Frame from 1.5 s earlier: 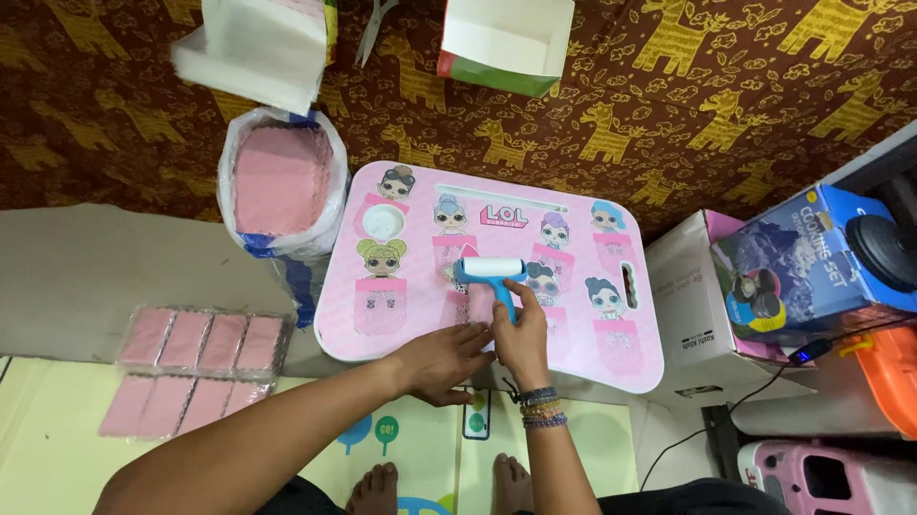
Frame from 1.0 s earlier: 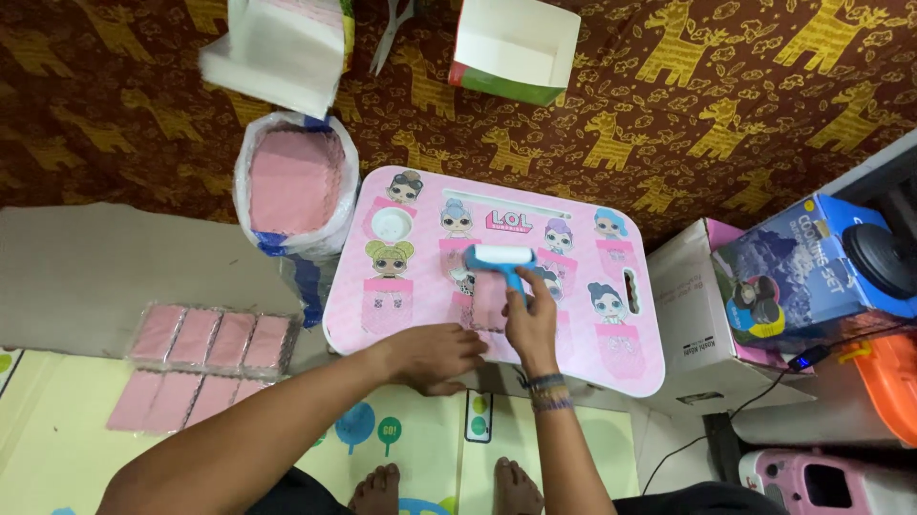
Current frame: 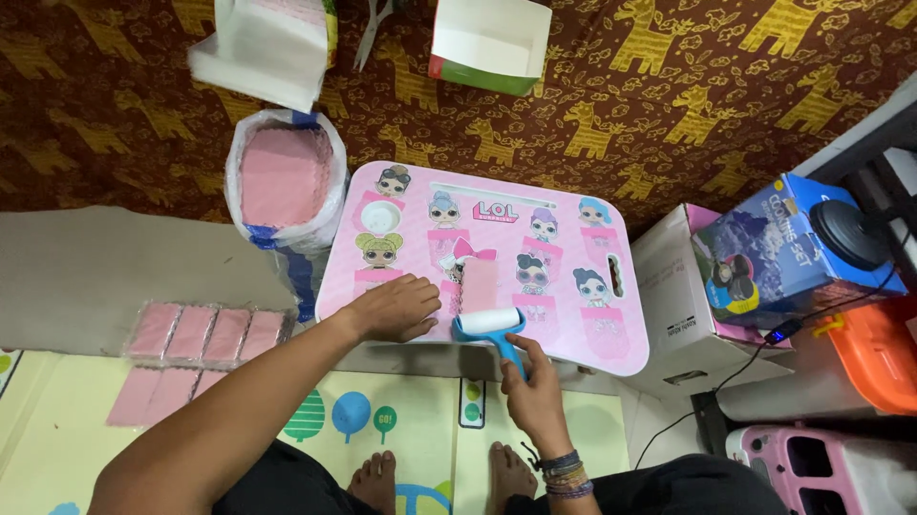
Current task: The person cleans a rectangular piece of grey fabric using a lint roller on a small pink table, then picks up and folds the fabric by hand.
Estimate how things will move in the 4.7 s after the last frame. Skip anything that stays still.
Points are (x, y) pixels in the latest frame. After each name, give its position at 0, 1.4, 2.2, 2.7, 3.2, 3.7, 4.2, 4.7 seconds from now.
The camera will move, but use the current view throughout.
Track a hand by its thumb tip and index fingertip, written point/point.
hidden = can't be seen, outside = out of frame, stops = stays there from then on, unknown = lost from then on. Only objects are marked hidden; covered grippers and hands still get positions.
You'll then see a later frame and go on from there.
blue lint roller: (493, 332) (544, 33) (492, 80) stops
small clear plastic bag: hidden hidden hidden hidden hidden (277, 78) (497, 272) (485, 263)
left hand: (432, 326)/(430, 313) (439, 339)/(464, 324) (434, 334)/(464, 326) (425, 240)/(433, 235) (264, 96)/(285, 66) (283, 90)/(287, 92) (482, 291)/(474, 283) (467, 243)/(466, 249)
right hand: (507, 361)/(508, 334) (526, 107)/(519, 80) (503, 131)/(469, 166) (559, 287)/(560, 274) (559, 298)/(549, 281) (558, 301)/(550, 279) (525, 286)/(505, 241) (529, 261)/(506, 255)

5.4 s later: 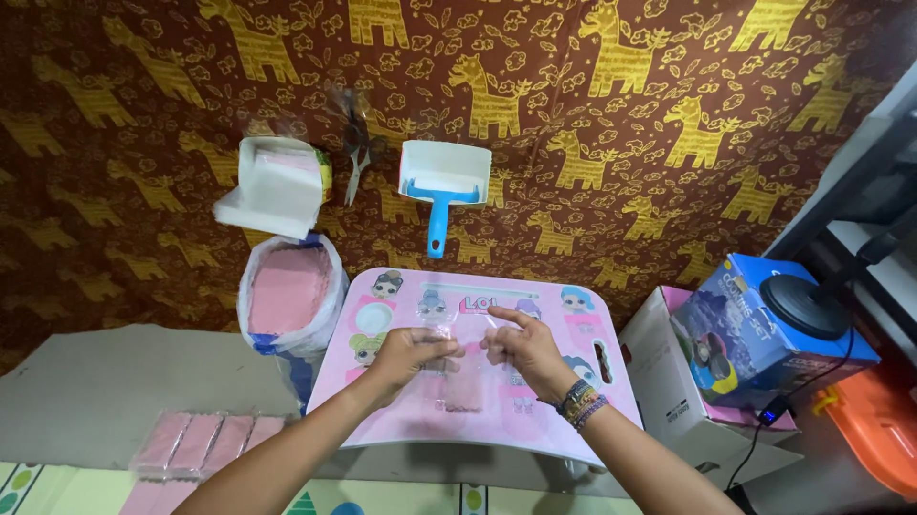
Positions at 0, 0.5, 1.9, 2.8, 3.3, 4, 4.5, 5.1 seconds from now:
folded pink cloth: (463, 383) (468, 384) (496, 374) (498, 372) (487, 372) (507, 313) (493, 322) (488, 338)
small clear plastic bag: (470, 329) (459, 336) (456, 326) (469, 351) (463, 355) stops
left hand: (450, 345)/(456, 345) (441, 339)/(446, 330) (435, 329)/(437, 320) (407, 308)/(443, 322) (448, 338)/(453, 331) (441, 334)/(447, 328) (439, 330)/(445, 323) (434, 327)/(449, 328)
right hand: (497, 332)/(491, 312) (474, 378)/(472, 377) (506, 355)/(493, 350) (490, 347)/(489, 349) (479, 346)/(480, 351) (508, 322)/(512, 309) (500, 328)/(508, 320) (497, 338)/(498, 333)

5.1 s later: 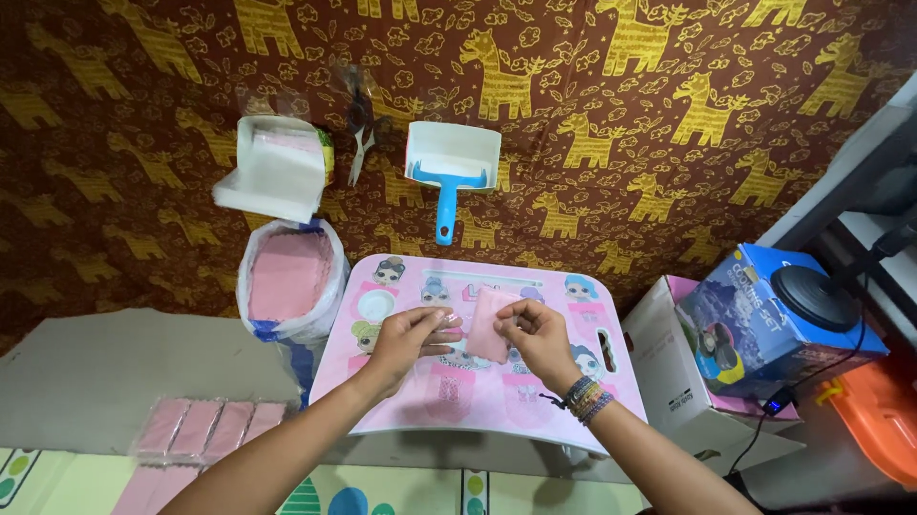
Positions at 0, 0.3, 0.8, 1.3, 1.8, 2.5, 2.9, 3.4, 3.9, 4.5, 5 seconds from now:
folded pink cloth: (491, 323) (487, 335) (480, 338) (476, 330) (471, 339) (457, 337) (452, 338) (451, 338) (441, 322) (466, 327) (468, 340)
small clear plastic bag: (464, 335) (462, 336) (461, 336) (466, 332) (468, 339) (461, 337) (458, 338) (456, 338) (444, 322) (466, 324) (468, 337)
thin adhesive backing strip: hidden hidden hidden hidden hidden hidden hidden hidden (491, 292) (489, 259) hidden
left hand: (436, 313)/(452, 313) (437, 315)/(450, 310) (438, 313)/(455, 306) (447, 316)/(467, 308) (448, 326)/(466, 316) (455, 335)/(473, 324) (454, 332)/(474, 321) (452, 325)/(469, 321) (435, 309)/(452, 302) (441, 327)/(445, 310) (448, 332)/(452, 321)
right hand: (500, 323)/(502, 318) (499, 327)/(499, 323) (492, 325)/(497, 321) (491, 325)/(494, 318) (491, 332)/(495, 320) (488, 333)/(484, 318) (488, 332)/(478, 316) (487, 333)/(471, 314) (505, 320)/(521, 299) (496, 328)/(490, 321) (497, 338)/(491, 331)

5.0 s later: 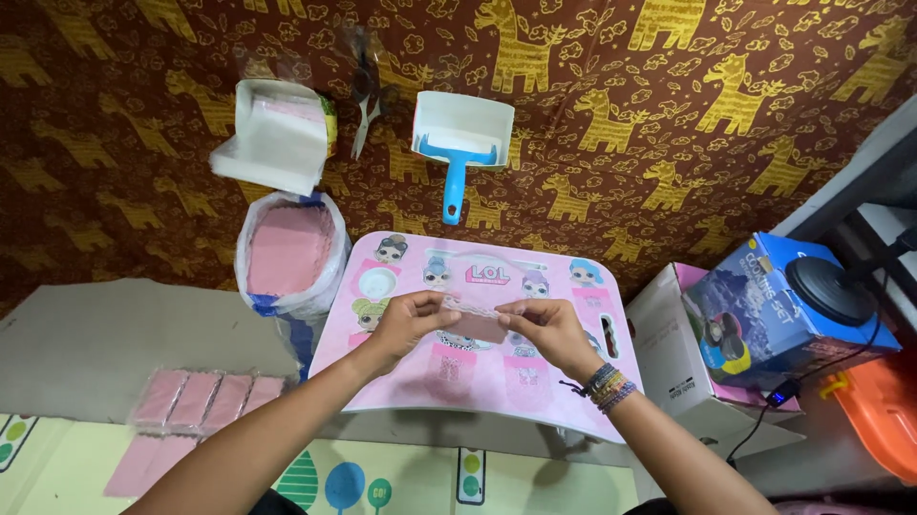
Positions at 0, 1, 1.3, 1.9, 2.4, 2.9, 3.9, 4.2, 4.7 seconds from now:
left hand: (454, 315)/(458, 304) (450, 305)/(459, 307) (452, 311)/(459, 303) (451, 307)/(460, 302) (449, 307)/(458, 300) (445, 308)/(457, 304) (435, 305)/(446, 306) (426, 303)/(446, 306) (451, 317)/(452, 293)
right hand: (504, 322)/(498, 315) (506, 311)/(492, 303) (510, 310)/(498, 305) (507, 313)/(492, 304) (510, 312)/(498, 302) (516, 314)/(502, 305) (526, 314)/(504, 307) (526, 317)/(505, 313) (513, 318)/(504, 311)

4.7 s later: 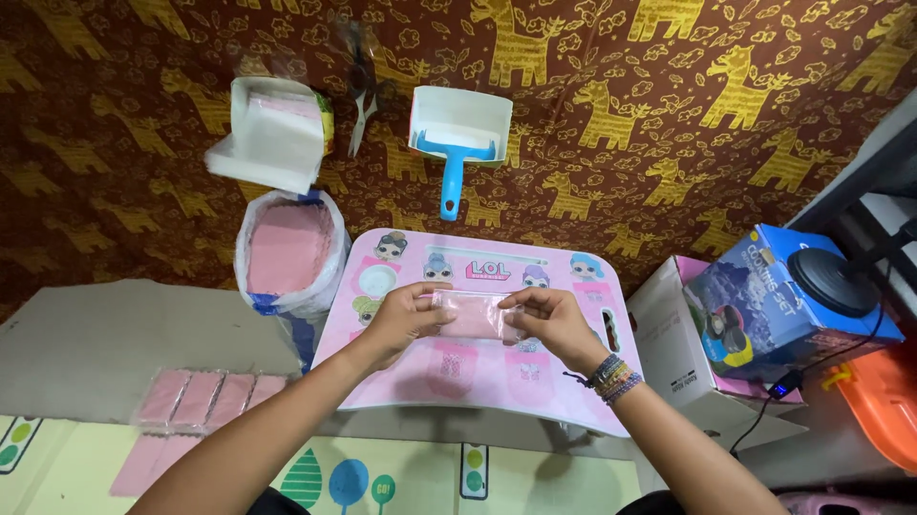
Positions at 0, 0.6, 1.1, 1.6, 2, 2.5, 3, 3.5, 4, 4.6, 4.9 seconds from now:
folded pink cloth: (471, 315) (476, 313) (488, 302) (481, 298) (477, 302) (439, 287) (243, 364) (141, 482) (152, 472) (142, 461) (131, 477)
small clear plastic bag: (471, 315) (476, 313) (488, 302) (481, 298) (477, 302) (439, 287) (243, 364) (141, 482) (152, 472) (142, 461) (131, 477)
left hand: (451, 314)/(452, 290) (448, 310)/(451, 305) (455, 332)/(472, 319) (448, 298)/(449, 282) (446, 301)/(448, 288) (410, 289)/(410, 270) (227, 394)/(218, 379) outside (143, 505)/(138, 503) (160, 489)/(152, 475) (160, 490)/(150, 475)
right hand: (513, 315)/(504, 308) (515, 319)/(505, 308) (522, 285)/(515, 296) (515, 299)/(514, 296) (512, 297)/(513, 302) (512, 301)/(509, 303) (405, 377)/(395, 352) (351, 397)/(339, 365) (354, 398)/(344, 367) (348, 400)/(339, 367) (343, 400)/(335, 367)

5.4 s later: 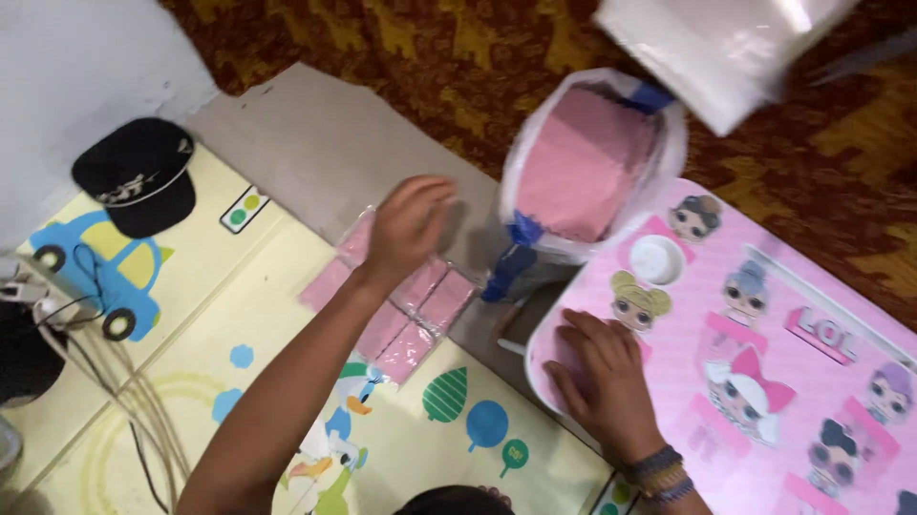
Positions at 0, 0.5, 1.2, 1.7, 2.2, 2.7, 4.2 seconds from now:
grey and pink cloth: (583, 163) (583, 163) (587, 165) (655, 293) outside (753, 465) (773, 429)
left hand: (448, 205)/(452, 188) (544, 231)/(550, 221) (558, 217)/(554, 210) (647, 367)/(663, 357) (751, 495)/(729, 484) (653, 438)/(677, 424) (614, 447)/(677, 435)
right hand: (551, 370)/(564, 332) (550, 369)/(561, 336) (551, 366)/(560, 333) (675, 413)/(717, 346) outside (801, 509)/(799, 490) outside

